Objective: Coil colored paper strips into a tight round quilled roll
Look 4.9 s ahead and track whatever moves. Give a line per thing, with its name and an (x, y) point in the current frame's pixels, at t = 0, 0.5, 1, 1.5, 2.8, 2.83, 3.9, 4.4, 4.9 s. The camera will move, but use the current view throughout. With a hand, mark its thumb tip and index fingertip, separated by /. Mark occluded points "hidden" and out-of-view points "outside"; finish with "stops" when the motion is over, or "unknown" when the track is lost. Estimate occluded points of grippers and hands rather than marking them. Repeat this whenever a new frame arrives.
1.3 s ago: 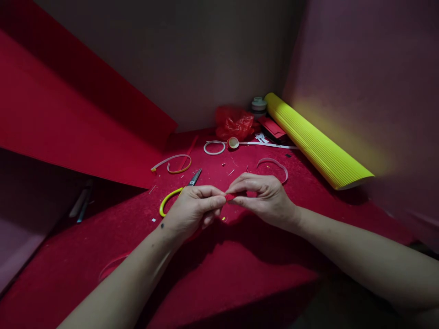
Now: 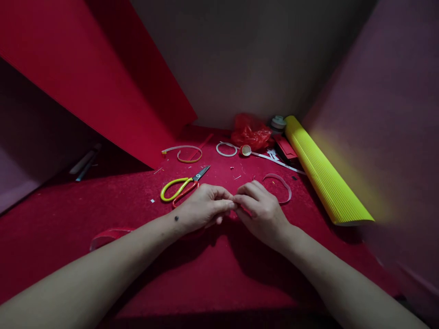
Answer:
right hand: (235, 202)/(229, 205) (237, 206)/(234, 201) (238, 202)/(236, 198) (238, 206)/(237, 199) (236, 208)/(234, 203) (236, 208)/(233, 203) (235, 205)/(230, 207) (237, 205)/(237, 196) (240, 204)/(241, 194)

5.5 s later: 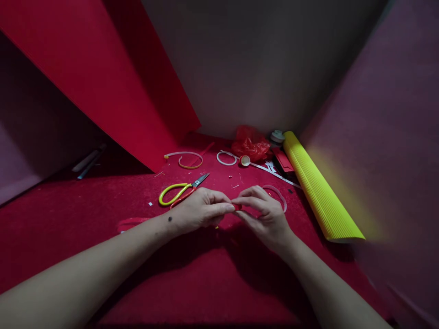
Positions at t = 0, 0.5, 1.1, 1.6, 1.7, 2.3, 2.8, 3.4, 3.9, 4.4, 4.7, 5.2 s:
red corrugated paper strip coil: (237, 207) (228, 218) (234, 211) (233, 214) (231, 213) (233, 207) (231, 217) (233, 207) stops
left hand: (235, 208)/(231, 217) (232, 214)/(224, 224) (234, 212)/(228, 219) (231, 213)/(228, 220) (230, 214)/(231, 220) (231, 207)/(231, 210) (233, 211)/(229, 215) (230, 206)/(227, 211) (231, 207)/(225, 214) (229, 209)/(223, 215) (230, 209)/(226, 211) (228, 206)/(224, 211)
right hand: (236, 210)/(230, 205) (230, 214)/(226, 214) (233, 214)/(229, 211) (232, 217)/(227, 212) (232, 217)/(226, 212) (232, 208)/(226, 203) (231, 208)/(226, 211) (232, 209)/(230, 205) (232, 210)/(230, 205) (230, 213)/(228, 208) (229, 215)/(229, 208) (230, 212)/(230, 203)

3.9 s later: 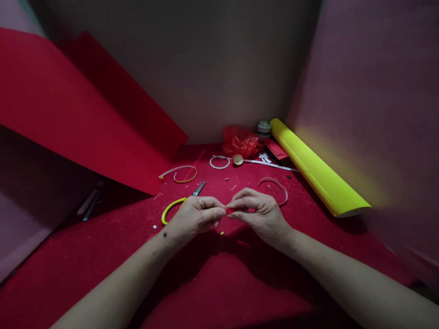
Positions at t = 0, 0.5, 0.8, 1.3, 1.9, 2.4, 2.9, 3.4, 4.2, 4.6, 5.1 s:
left hand: (228, 211)/(225, 219) (226, 213)/(223, 221) (227, 213)/(225, 216) (226, 210)/(223, 216) (227, 210)/(225, 214) (231, 215)/(228, 221) (229, 214)/(228, 214) (228, 215)/(226, 214) (229, 214)/(227, 214) (231, 217)/(232, 213) (232, 215)/(231, 214)
right hand: (229, 214)/(226, 210) (228, 217)/(225, 213) (227, 219)/(225, 213) (226, 217)/(225, 208) (228, 217)/(229, 211) (227, 218)/(224, 219) (227, 216)/(226, 214) (228, 217)/(226, 215) (230, 221)/(228, 211) (232, 221)/(232, 211) (232, 213)/(224, 215)

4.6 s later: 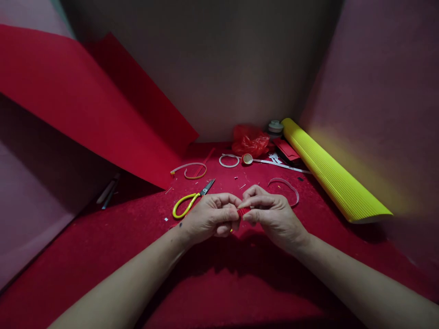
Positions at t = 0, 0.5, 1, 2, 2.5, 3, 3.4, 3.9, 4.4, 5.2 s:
red corrugated paper strip coil: (243, 212) (243, 212) (242, 212) (241, 210) (242, 208) (237, 204) (241, 216) (241, 218) (242, 212) (243, 206)
left hand: (241, 214)/(242, 210) (242, 212)/(240, 211) (241, 213)/(240, 210) (240, 210)/(239, 212) (243, 210)/(243, 214) (233, 203)/(237, 207) (242, 214)/(236, 227) (241, 220)/(241, 222) (239, 213)/(241, 214) (241, 207)/(241, 213)
right hand: (243, 218)/(243, 208) (242, 210)/(234, 212) (243, 212)/(236, 210) (239, 214)/(237, 208) (241, 215)/(242, 203) (239, 215)/(235, 203) (239, 217)/(234, 217) (238, 222)/(233, 221) (242, 216)/(237, 210) (242, 213)/(239, 204)

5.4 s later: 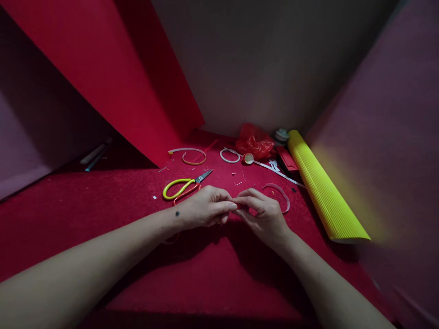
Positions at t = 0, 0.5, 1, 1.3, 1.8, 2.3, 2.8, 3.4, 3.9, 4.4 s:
red corrugated paper strip coil: (239, 207) (237, 206) (237, 204) (238, 205) (240, 201) (241, 200) (237, 208) (241, 203) (235, 206) (232, 212)
left hand: (238, 205)/(234, 213) (235, 206)/(234, 211) (234, 204)/(233, 211) (238, 203)/(231, 211) (238, 201)/(233, 207) (238, 198)/(233, 207) (238, 205)/(234, 210) (236, 203)/(235, 207) (233, 208)/(234, 214) (228, 216)/(224, 225)
right hand: (237, 207)/(228, 203) (234, 211)/(231, 203) (235, 209)/(232, 203) (234, 210)/(234, 205) (237, 208)/(237, 201) (238, 206)/(237, 197) (236, 207)/(231, 206) (238, 208)/(236, 202) (235, 208)/(231, 204) (232, 215)/(228, 212)

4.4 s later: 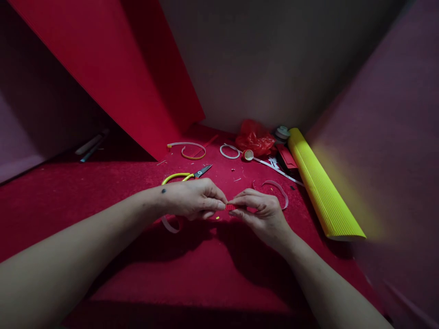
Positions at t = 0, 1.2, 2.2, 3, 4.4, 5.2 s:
red corrugated paper strip coil: (230, 207) (232, 207) (239, 197) (233, 204) (239, 202) (235, 204)
left hand: (227, 211)/(222, 220) (236, 204)/(228, 215) (236, 197)/(233, 204) (235, 201)/(231, 211) (235, 204)/(225, 214) (236, 205)/(233, 210)
right hand: (231, 210)/(227, 207) (231, 205)/(227, 206) (237, 202)/(238, 195) (234, 203)/(226, 200) (236, 207)/(235, 201) (236, 204)/(228, 202)

